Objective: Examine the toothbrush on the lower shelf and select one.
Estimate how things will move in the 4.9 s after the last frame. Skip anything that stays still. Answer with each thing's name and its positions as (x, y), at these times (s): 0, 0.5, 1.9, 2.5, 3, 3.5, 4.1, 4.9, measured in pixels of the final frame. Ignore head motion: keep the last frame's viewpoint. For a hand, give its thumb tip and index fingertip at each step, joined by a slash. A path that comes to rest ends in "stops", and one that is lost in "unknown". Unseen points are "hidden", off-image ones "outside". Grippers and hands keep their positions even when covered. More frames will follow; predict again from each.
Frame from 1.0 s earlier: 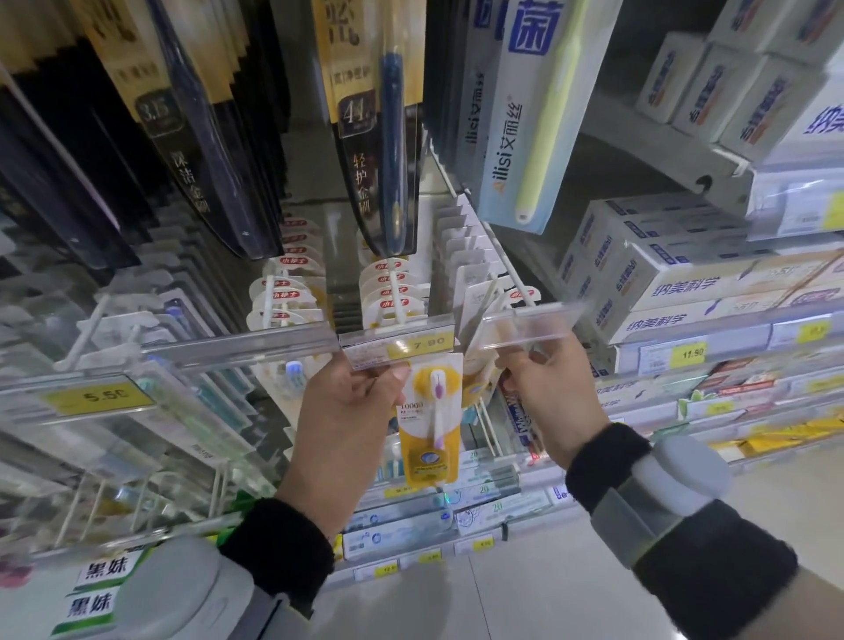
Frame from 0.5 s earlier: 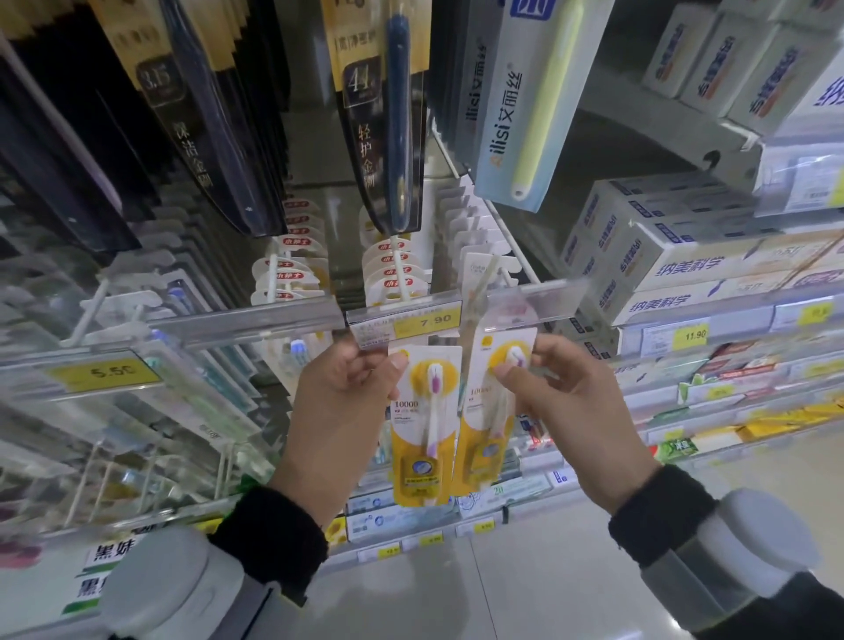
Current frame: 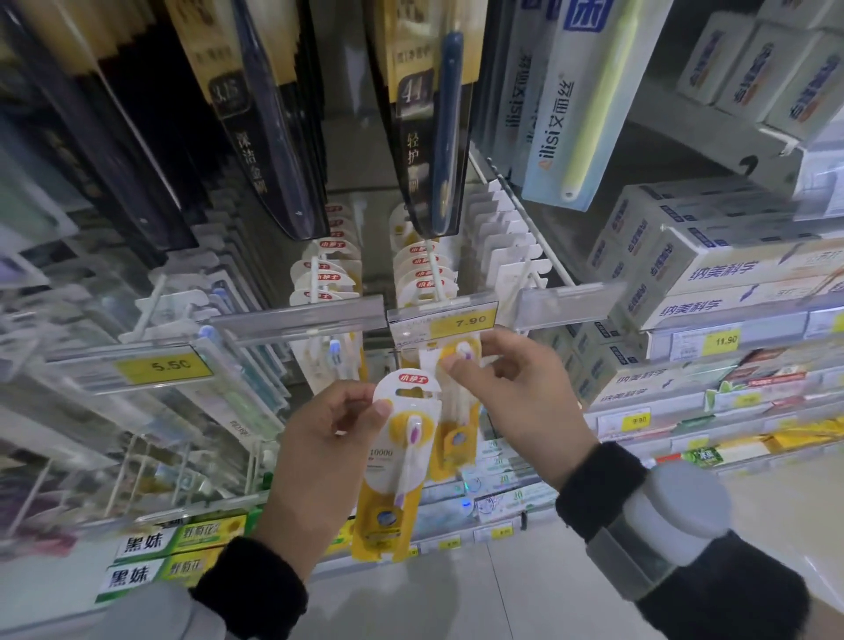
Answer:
yellow toothbrush pack with pink brush: (398, 465) (378, 473) (374, 422) (405, 420) (347, 422) (346, 424) (346, 383) (350, 374)
yellow toothbrush pack with pink brush: (455, 402) (432, 386) (426, 355) stops
white toothbrush pack with teal brush: (334, 369) (334, 369) (334, 369) (334, 413) (292, 456) (267, 457) (295, 451) (538, 385)
left hand: (384, 401)/(389, 401) (364, 414)/(369, 412) (321, 382)/(327, 386) (302, 353)/(314, 367) (254, 404)/(264, 432) (229, 407)/(242, 428) (260, 409)/(276, 426) (521, 343)/(525, 318)
right hand: (449, 357)/(453, 353) (431, 355)/(451, 365) (398, 424)/(386, 412) (424, 398)/(410, 388) (355, 387)/(332, 367) (357, 393)/(335, 371) (350, 386)/(343, 370) (549, 371)/(541, 357)

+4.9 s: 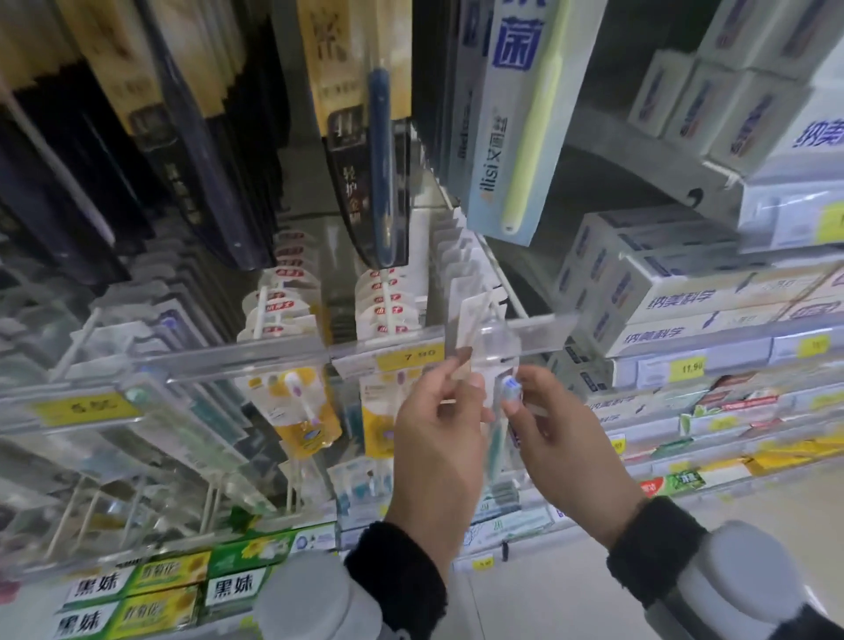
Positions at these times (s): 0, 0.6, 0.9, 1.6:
clear plastic price tag holder: (525, 337) (544, 321) (539, 314) (549, 332)
left hand: (475, 373)/(479, 348) (488, 302)/(541, 339) (494, 299)/(530, 324) (509, 337)/(529, 354)
right hand: (509, 400)/(497, 388) (516, 388)/(505, 373) (518, 389)/(520, 395) (498, 373)/(493, 376)

